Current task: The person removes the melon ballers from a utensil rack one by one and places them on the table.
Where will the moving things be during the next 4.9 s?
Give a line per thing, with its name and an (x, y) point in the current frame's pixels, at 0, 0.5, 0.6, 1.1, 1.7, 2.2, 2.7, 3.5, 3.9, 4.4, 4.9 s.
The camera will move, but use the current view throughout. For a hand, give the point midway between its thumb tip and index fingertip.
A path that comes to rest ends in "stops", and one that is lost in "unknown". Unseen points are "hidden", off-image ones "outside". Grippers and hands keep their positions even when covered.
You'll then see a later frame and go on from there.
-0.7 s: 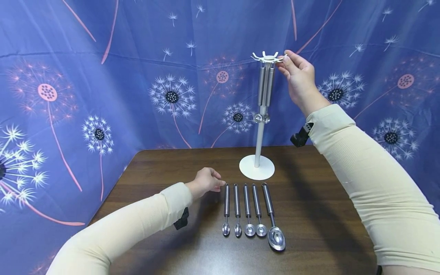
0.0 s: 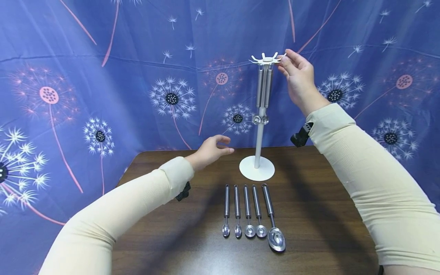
steel melon baller with round scoop: (259, 96) (259, 96) (259, 96) (259, 96) (257, 95) (254, 92) (251, 104) (238, 138) (229, 158) (223, 170) (216, 181)
left hand: (236, 145) (249, 115) (251, 111) (261, 96) (265, 96) (261, 94) (258, 105) (245, 138) (235, 158) (229, 171) (221, 182)

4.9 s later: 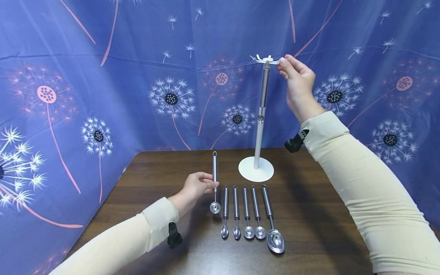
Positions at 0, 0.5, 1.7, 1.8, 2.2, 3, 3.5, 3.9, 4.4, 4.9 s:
steel melon baller with round scoop: (215, 182) (213, 199) (215, 211) stops
left hand: (221, 183) (217, 200) (220, 211) (220, 211) (219, 212) (212, 208) (222, 192) (233, 175) (244, 154) (253, 138)

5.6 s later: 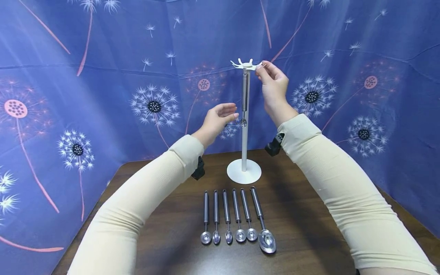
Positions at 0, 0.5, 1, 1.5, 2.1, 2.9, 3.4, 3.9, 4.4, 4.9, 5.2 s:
steel melon baller with fluted oval scoop: (245, 99) (245, 99) (245, 99) (245, 99) (246, 97) (243, 116) (225, 146) (209, 168) (202, 179) (200, 190) (199, 195)
left hand: (242, 109) (246, 95) (249, 95) (251, 97) (252, 94) (248, 115) (231, 144) (214, 165) (206, 177) (203, 186) (202, 192)

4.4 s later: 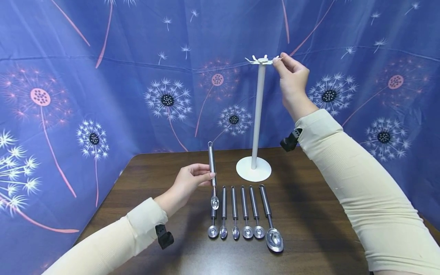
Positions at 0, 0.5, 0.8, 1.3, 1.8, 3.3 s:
steel melon baller with fluted oval scoop: (212, 175) (209, 185) (208, 190) (205, 200) (203, 207) (203, 211)
left hand: (216, 173) (213, 182) (212, 187) (209, 196) (207, 203) (207, 209)

